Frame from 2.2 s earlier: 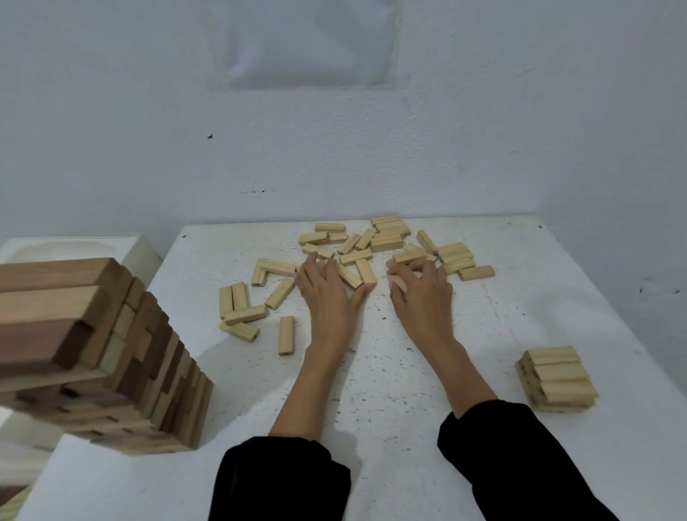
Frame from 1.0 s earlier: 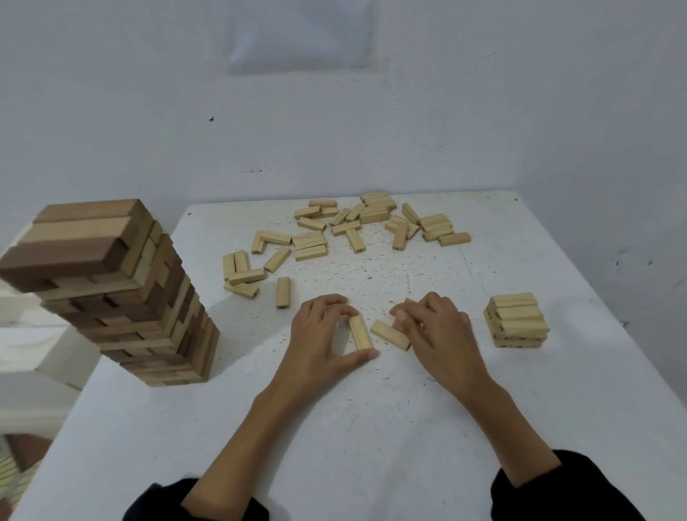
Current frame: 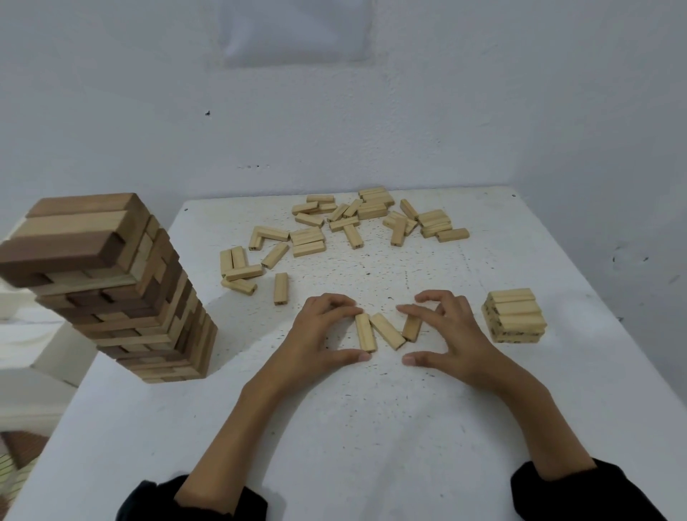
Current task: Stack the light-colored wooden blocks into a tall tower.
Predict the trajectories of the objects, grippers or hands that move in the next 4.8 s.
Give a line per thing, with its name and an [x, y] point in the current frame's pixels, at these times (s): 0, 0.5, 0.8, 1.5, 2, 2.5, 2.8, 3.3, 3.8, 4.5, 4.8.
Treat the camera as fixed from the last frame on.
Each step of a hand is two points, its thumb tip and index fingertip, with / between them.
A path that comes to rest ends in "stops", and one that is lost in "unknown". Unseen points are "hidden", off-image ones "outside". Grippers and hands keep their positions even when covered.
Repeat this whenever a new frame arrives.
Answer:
light wooden block: [365, 332] [371, 335] [368, 334] [366, 336] [406, 311] [502, 295] [504, 299] [499, 302] stops
light wooden block: [388, 331] [388, 331] [382, 334] [381, 337] [423, 311] [520, 296] [523, 300] [518, 304] stops
light wooden block: [412, 327] [407, 335] [397, 335] [395, 336] [439, 311] [536, 298] [538, 301] [533, 304] stops
left hand: [373, 354]/[366, 306] [384, 359]/[373, 304] [384, 355]/[375, 311] [385, 357]/[376, 317] [426, 335]/[415, 289] [535, 316]/[510, 278] [536, 319]/[512, 281] [538, 326]/[508, 282] [451, 239]/[447, 225] [398, 238]/[411, 219] [396, 234]/[404, 219]
right hand: [394, 361]/[394, 305] [397, 368]/[393, 305] [388, 361]/[384, 308] [389, 357]/[375, 313] [435, 337]/[418, 286] [528, 321]/[516, 274] [536, 322]/[520, 277] [525, 327]/[514, 278] [487, 240]/[477, 221] [459, 245]/[437, 221] [453, 250]/[439, 237]

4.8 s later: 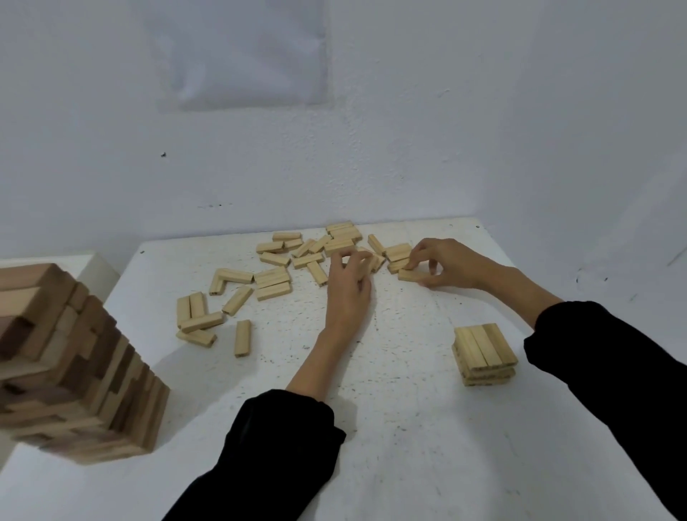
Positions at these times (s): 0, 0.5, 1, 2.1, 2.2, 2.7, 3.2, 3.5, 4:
light wooden block: [363, 266] [350, 277] [328, 297] [319, 363] [321, 363] [309, 369] [318, 364] [318, 366] [338, 365]
pair of light wooden blocks: [409, 272] [411, 278] [402, 308] [341, 383] [339, 380] [332, 382] [326, 384] [327, 386] [348, 386]
left hand: [363, 272]/[371, 257] [353, 278]/[360, 266] [331, 302]/[333, 287] [355, 404]/[330, 340] [344, 394]/[328, 335] [321, 427]/[282, 345] [328, 421]/[297, 337] [320, 407]/[316, 353] [339, 407]/[337, 354]
right hand: [421, 285]/[408, 272] [425, 288]/[407, 270] [418, 321]/[394, 299] [349, 398]/[346, 349] [356, 398]/[349, 347] [334, 425]/[350, 343] [338, 408]/[341, 328] [333, 402]/[329, 350] [354, 405]/[349, 351]

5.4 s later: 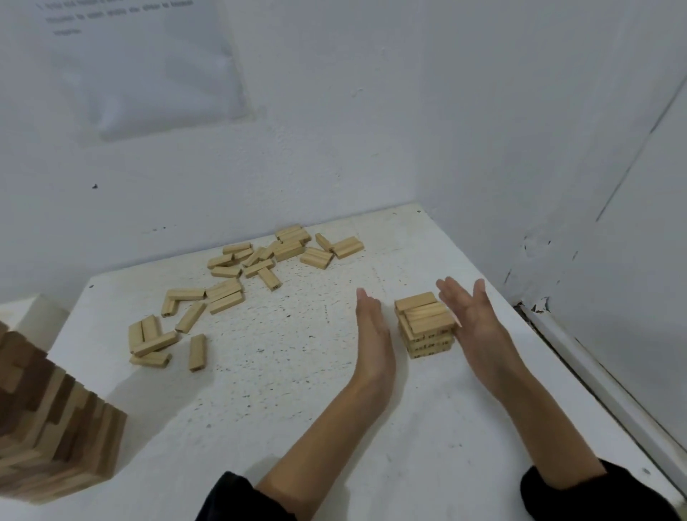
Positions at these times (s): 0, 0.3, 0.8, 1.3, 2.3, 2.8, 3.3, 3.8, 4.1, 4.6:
left hand: [370, 289]/[389, 279] [380, 297]/[400, 293] [381, 298]/[413, 290] [433, 366]/[381, 274] [433, 356]/[389, 280] [430, 351]/[390, 280] [430, 353]/[387, 280] [432, 354]/[389, 280] [435, 351]/[394, 279] [439, 350]/[396, 278]
right hand: [473, 282]/[437, 275] [464, 290]/[423, 284] [458, 286]/[417, 284] [439, 362]/[424, 284] [433, 353]/[417, 285] [434, 346]/[420, 284] [438, 347]/[424, 283] [436, 348]/[421, 286] [435, 347]/[420, 286] [439, 341]/[423, 282]

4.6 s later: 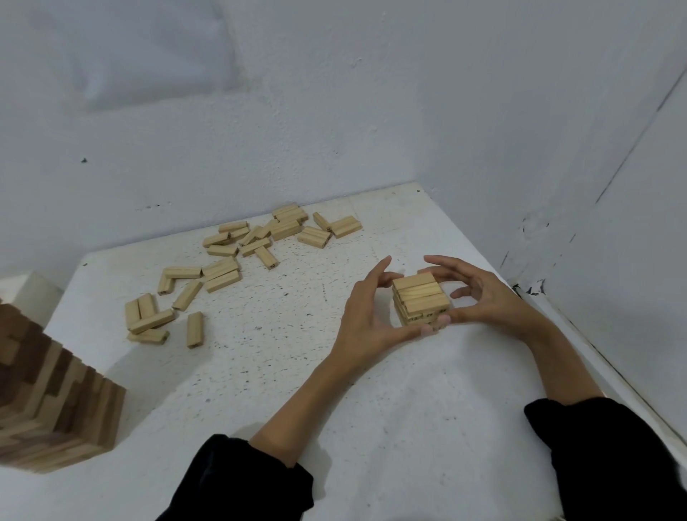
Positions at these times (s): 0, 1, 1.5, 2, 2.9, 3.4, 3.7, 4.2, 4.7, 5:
left hand: [436, 327]/[395, 256] [416, 315]/[382, 253] [419, 315]/[386, 256] [424, 324]/[388, 256] [425, 314]/[392, 256] [374, 279]/[384, 269] [382, 283]/[394, 275] [398, 279]/[395, 270] [426, 343]/[384, 263] [430, 336]/[390, 263]
right hand: [436, 318]/[422, 260] [441, 307]/[430, 254] [440, 307]/[430, 252] [435, 320]/[421, 263] [437, 313]/[424, 257] [483, 248]/[443, 249] [474, 260]/[431, 259] [477, 246]/[441, 245] [430, 340]/[424, 267] [432, 335]/[423, 266]

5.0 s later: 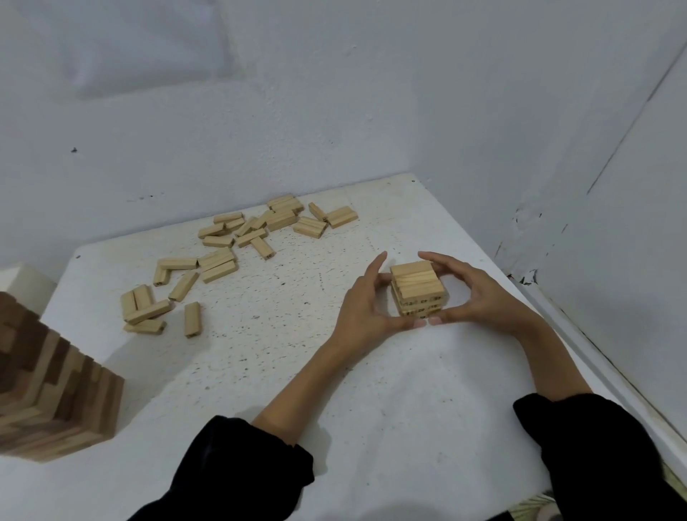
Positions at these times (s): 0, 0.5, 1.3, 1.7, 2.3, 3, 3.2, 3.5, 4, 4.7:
light wooden block: [262, 247] [262, 247] [262, 247] [262, 247] [262, 247] hidden hidden hidden [263, 259] [270, 331]
light wooden block: [308, 230] [308, 230] [308, 230] [308, 230] [308, 230] [308, 230] [305, 230] [306, 244] [314, 265] [320, 325]
light wooden block: [312, 223] [312, 223] [312, 223] [312, 223] [312, 223] [312, 223] [312, 223] [305, 232] [314, 250] [330, 307]
left hand: [426, 322]/[386, 251] [429, 320]/[390, 252] [430, 317]/[397, 259] [429, 312]/[408, 273] [395, 307]/[376, 256] [281, 255]/[273, 243] [279, 254]/[273, 242] [279, 255]/[272, 242] [269, 259]/[273, 256] [289, 324]/[290, 305]
right hand: [428, 321]/[419, 254] [429, 318]/[420, 254] [428, 312]/[418, 261] [427, 311]/[416, 266] [421, 261]/[417, 240] [299, 246]/[302, 220] [298, 239]/[306, 217] [296, 242]/[305, 236] [299, 263]/[309, 257] [300, 328]/[314, 315]

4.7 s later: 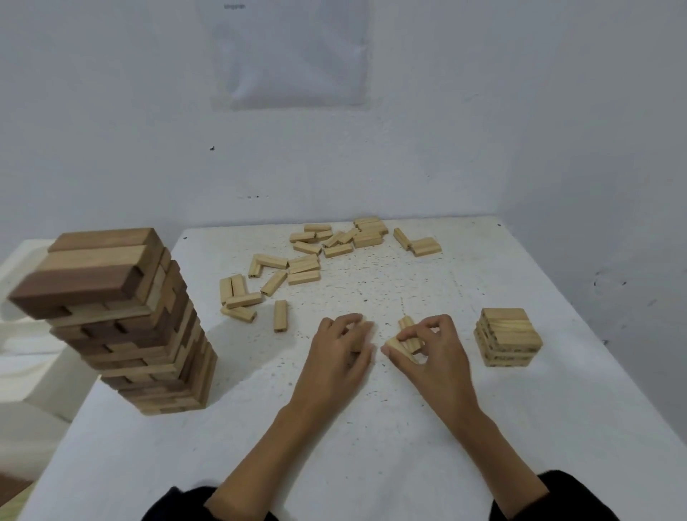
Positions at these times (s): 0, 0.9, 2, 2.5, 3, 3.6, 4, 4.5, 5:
light wooden block: [355, 344] [359, 350] [364, 355] [364, 355] [365, 355] [382, 346] [478, 312] [506, 319] [506, 320]
light wooden block: [398, 348] [385, 364] [378, 357] [377, 356] [378, 356] [395, 345] [488, 312] [513, 319] [513, 320]
light wooden block: [410, 333] [395, 340] [395, 357] [391, 354] [392, 355] [407, 343] [500, 311] [522, 318] [522, 321]
left hand: [373, 341]/[375, 322] [383, 370]/[379, 330] [376, 379]/[370, 334] [375, 380]/[369, 334] [377, 377]/[371, 334] [394, 368]/[391, 324] [484, 334]/[476, 294] [517, 340]/[501, 300] [517, 342]/[501, 302]
right hand: [383, 347]/[397, 337] [388, 391]/[382, 355] [386, 379]/[382, 335] [386, 378]/[383, 331] [385, 377]/[376, 330] [404, 367]/[390, 320] [498, 339]/[481, 292] [522, 340]/[508, 298] [524, 341]/[508, 299]

